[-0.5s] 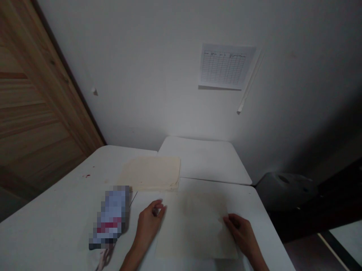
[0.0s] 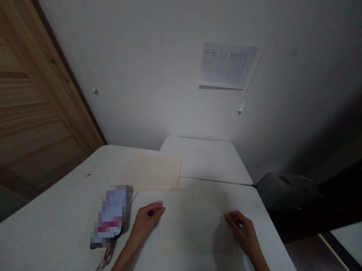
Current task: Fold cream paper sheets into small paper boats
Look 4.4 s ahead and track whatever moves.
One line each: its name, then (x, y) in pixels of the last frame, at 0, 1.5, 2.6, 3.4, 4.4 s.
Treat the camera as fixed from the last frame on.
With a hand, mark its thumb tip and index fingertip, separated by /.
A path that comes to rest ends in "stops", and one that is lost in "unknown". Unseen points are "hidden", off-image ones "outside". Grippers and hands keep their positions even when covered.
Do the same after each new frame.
cream paper sheet: (196, 221) (193, 225) (188, 225) (186, 225) (194, 230)
left hand: (166, 208)/(164, 210) (163, 214)/(160, 221) (173, 215)/(169, 225) (177, 213)/(168, 225) (184, 216)/(184, 223)
right hand: (227, 215)/(227, 219) (223, 221)/(226, 218) (207, 231)/(202, 221) (194, 241)/(184, 230) (198, 214)/(200, 204)

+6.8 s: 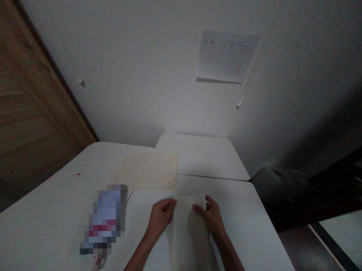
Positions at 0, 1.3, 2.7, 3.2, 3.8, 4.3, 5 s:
left hand: (177, 201)/(178, 205) (177, 201)/(178, 204) (176, 200)/(176, 206) (174, 200)/(174, 197) (176, 204)/(177, 199) (175, 219)/(177, 199) outside/(182, 248)
right hand: (195, 205)/(197, 198) (202, 196)/(200, 202) (201, 197)/(201, 199) (202, 199)/(199, 201) (205, 210)/(201, 205) (205, 225)/(202, 204) (205, 226)/(202, 206)

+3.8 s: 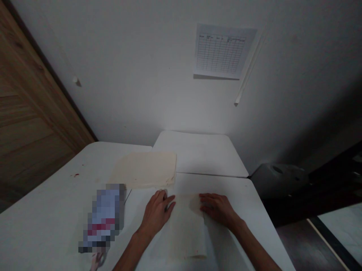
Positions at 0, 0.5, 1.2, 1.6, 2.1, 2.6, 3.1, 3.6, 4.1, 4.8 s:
cream paper sheet: (187, 225) (187, 227) (187, 225) (188, 225) (190, 218) (194, 216) (193, 220) (192, 229) (193, 232) (193, 229)
left hand: (174, 203)/(176, 197) (173, 217)/(175, 197) (173, 270)/(180, 245) (176, 257)/(180, 247) (177, 209)/(179, 200) (183, 210)/(183, 214) (181, 209)/(182, 213) (180, 201)/(181, 206) (183, 203)/(183, 211) (180, 202)/(182, 204)
right hand: (203, 208)/(199, 203) (203, 223)/(200, 201) (203, 223)/(200, 203) (211, 222)/(202, 215) (203, 214)/(206, 215) (205, 209)/(203, 204) (204, 211)/(201, 207) (201, 208)/(198, 204) stops

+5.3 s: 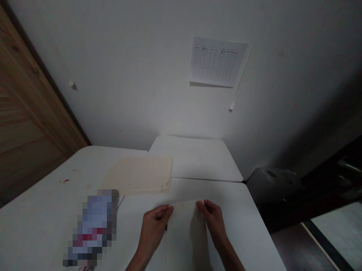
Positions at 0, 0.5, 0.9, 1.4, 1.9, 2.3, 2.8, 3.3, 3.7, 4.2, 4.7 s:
cream paper sheet: (187, 237) (189, 236) (189, 231) (185, 228) (186, 225) (186, 218) (192, 211) (189, 213) (188, 214) stops
left hand: (174, 208)/(175, 211) (177, 205)/(179, 208) (181, 223)/(179, 234) (179, 218)/(173, 232) (176, 217)/(173, 228) (175, 211)/(173, 218) (176, 211)/(178, 212) (177, 212)/(176, 224) (175, 214)/(171, 228) (173, 219)/(172, 221) (175, 220)/(182, 209)
right hand: (199, 203)/(197, 210) (202, 199)/(199, 206) (206, 195)/(202, 198) (201, 197)/(199, 201) (201, 202)/(197, 199) (206, 219)/(197, 213) (206, 205)/(206, 212) (201, 206)/(204, 214) (200, 207)/(204, 211) (200, 209)/(201, 201) (198, 210)/(197, 212)

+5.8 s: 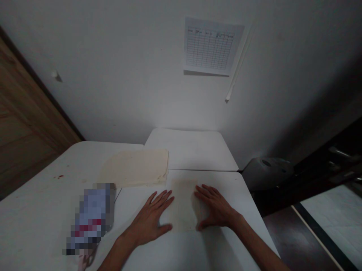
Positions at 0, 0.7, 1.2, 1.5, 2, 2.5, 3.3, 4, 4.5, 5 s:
left hand: (170, 227)/(175, 199) (188, 200)/(187, 187) (187, 201)/(181, 183) (186, 199)/(183, 183) (188, 195)/(189, 189) (191, 190)/(196, 182) (191, 190)/(196, 180) (194, 210)/(195, 192) (194, 215)/(193, 192) (173, 208)/(173, 197)
right hand: (201, 230)/(195, 193) (201, 229)/(193, 188) (201, 230)/(193, 186) (201, 229)/(192, 186) (197, 210)/(195, 191) (197, 195)/(195, 187) (207, 223)/(201, 216) (210, 237)/(203, 225) unknown

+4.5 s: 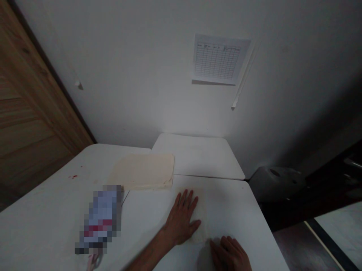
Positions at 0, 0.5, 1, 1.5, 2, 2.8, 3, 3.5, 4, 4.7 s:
cream paper sheet: (189, 216) (190, 217) (189, 217) (191, 216) (192, 216) (192, 216) (192, 218) (195, 222) (194, 217) (195, 216)
left hand: (200, 223)/(199, 199) (179, 214)/(179, 203) (179, 213)/(180, 203) (179, 214)/(180, 203) (179, 212)/(179, 201) (179, 206)/(181, 205) (179, 207)/(181, 206) (181, 206)/(185, 208) (181, 196)/(183, 195) (183, 204)/(184, 210)

